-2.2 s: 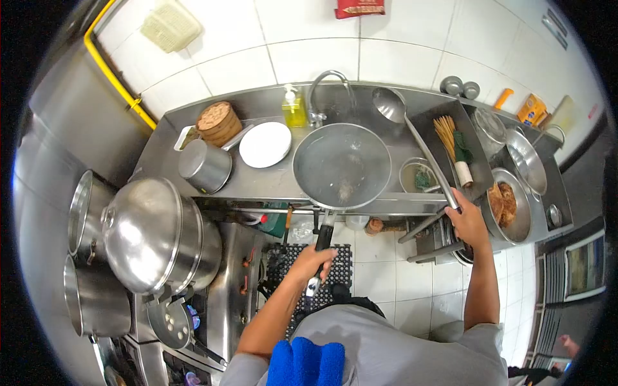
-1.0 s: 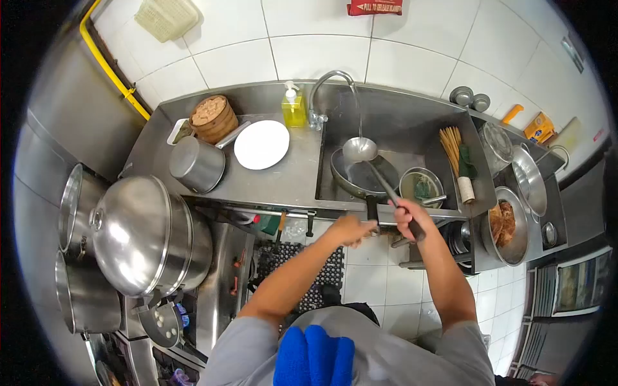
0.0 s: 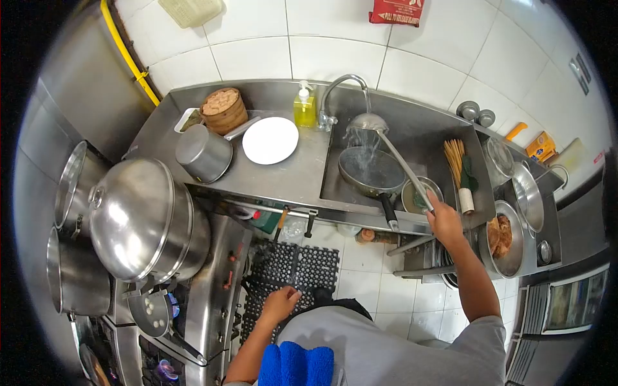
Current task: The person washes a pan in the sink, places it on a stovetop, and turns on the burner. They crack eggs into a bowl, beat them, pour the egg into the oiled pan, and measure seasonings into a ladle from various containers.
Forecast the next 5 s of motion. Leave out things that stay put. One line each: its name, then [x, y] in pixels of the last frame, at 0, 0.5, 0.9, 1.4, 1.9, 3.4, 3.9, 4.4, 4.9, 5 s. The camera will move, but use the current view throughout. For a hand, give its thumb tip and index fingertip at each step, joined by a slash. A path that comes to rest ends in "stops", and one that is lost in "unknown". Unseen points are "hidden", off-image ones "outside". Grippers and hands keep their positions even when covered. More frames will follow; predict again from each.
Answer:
long steel ladle: [396, 156] [382, 173] [364, 161] [292, 175] outside hidden hidden outside outside outside
left hand: [299, 294]/[294, 295] [296, 309]/[290, 309] [293, 314]/[288, 317] outside/[258, 385] outside outside outside outside outside outside
right hand: [428, 215]/[430, 191] [426, 223]/[423, 202] [404, 210]/[401, 191] [334, 273]/[340, 247] outside outside outside outside outside outside

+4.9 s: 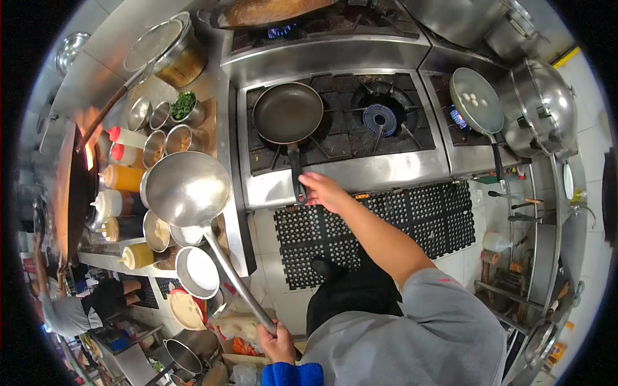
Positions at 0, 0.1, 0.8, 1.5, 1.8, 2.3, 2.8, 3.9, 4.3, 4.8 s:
long steel ladle: [216, 249] [223, 241] [286, 185] [275, 167] [275, 180] [274, 190] [276, 188] [282, 174] [321, 142] [451, 122]
small dark frying pan: [288, 113] [288, 113] [392, 104] stops
left hand: [279, 323]/[274, 324] [284, 321]/[280, 323] [311, 254]/[309, 258] [300, 220]/[298, 226] [298, 238]/[296, 243] [297, 247]/[296, 252] [299, 246]/[296, 251] [311, 231]/[307, 236] [338, 196]/[347, 197] [306, 311]/[303, 309]
right hand: [302, 175]/[298, 182] [298, 175]/[298, 178] [395, 155]/[394, 164] [369, 194]/[363, 193] [365, 192]/[360, 192] [364, 193]/[360, 193] [367, 191]/[360, 192] [340, 218]/[331, 233] [339, 233]/[338, 222] [454, 192]/[457, 187]

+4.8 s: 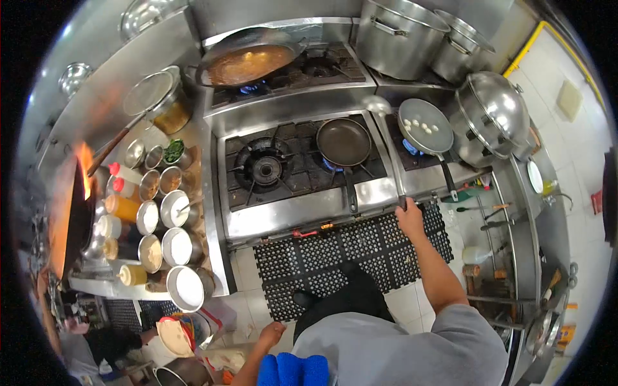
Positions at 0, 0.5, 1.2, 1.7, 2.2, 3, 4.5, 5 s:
left hand: [285, 329]/[282, 329] [345, 322]/[340, 322] [373, 382]/[371, 383] outside outside outside outside unknown
right hand: [400, 208]/[403, 203] [410, 199]/[414, 189] outside unknown

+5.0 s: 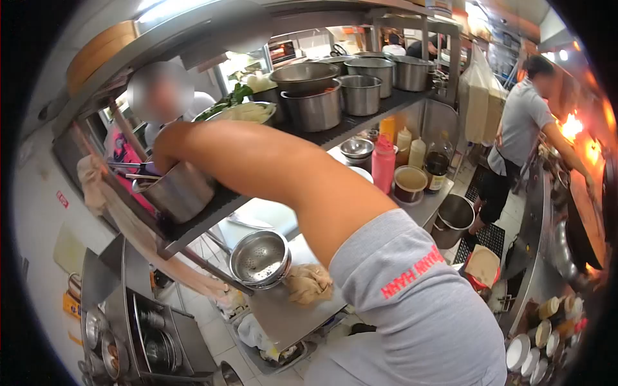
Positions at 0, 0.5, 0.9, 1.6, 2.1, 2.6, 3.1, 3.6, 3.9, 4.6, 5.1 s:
steel mixing bowl: [252, 350] [246, 369] [240, 384] [242, 363] [264, 350] [278, 345] [293, 345] [285, 343] [284, 349] [283, 355] [284, 359]
white egg: hidden hidden [148, 154] [231, 259] [239, 341] [247, 354] hidden hidden hidden hidden hidden

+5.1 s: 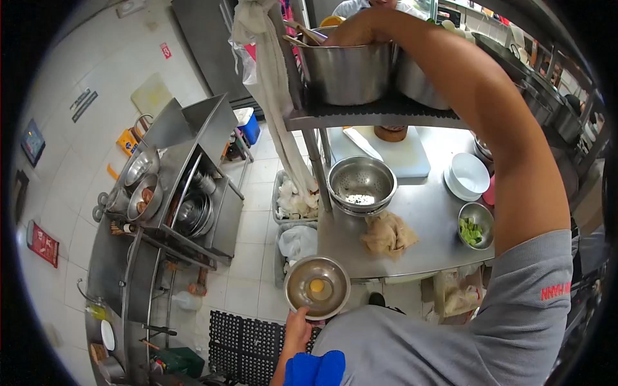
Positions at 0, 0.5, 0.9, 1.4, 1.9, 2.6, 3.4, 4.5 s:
steel mixing bowl: [317, 288] [316, 284] [313, 275] [311, 266] [315, 268] [312, 276] [318, 258] [310, 259]
white egg: hidden [405, 135] [352, 163] [306, 243] [289, 225] hidden hidden hidden
wooden chopsticks: hidden hidden hidden hidden hidden hidden [333, 247] [337, 264]
left hand: [308, 308]/[309, 298] [306, 304]/[308, 296] [303, 296]/[303, 285] [303, 284]/[302, 275] [306, 285]/[305, 276] [301, 297]/[302, 287] [306, 277]/[305, 267] [305, 278]/[292, 266]
right hand: [332, 57]/[326, 57] [419, 138]/[395, 109] [346, 159]/[344, 160] [302, 252]/[305, 238] [284, 238]/[284, 226] [299, 31]/[304, 22] [328, 244]/[329, 242] [352, 254]/[348, 258]

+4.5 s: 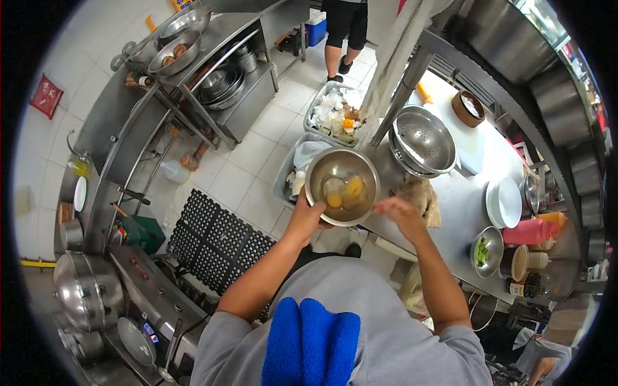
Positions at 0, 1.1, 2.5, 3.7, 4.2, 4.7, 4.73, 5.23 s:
steel mixing bowl: [342, 186] [332, 186] [327, 193] [324, 191] [325, 190] [321, 194] [322, 194] [316, 194]
wooden chopsticks: [367, 207] hidden [361, 216] hidden [349, 212] [357, 202] [352, 198] [339, 217]
left hand: [327, 205]/[316, 183] [316, 206]/[304, 183] [313, 211]/[302, 188] [311, 208]/[301, 188] [311, 207]/[300, 188] [306, 212]/[296, 190] stops
right hand: [389, 206]/[382, 207] [379, 204]/[371, 206] [373, 206]/[365, 206] [375, 205]/[367, 209] [371, 205]/[363, 208] [363, 203]/[354, 205] stops

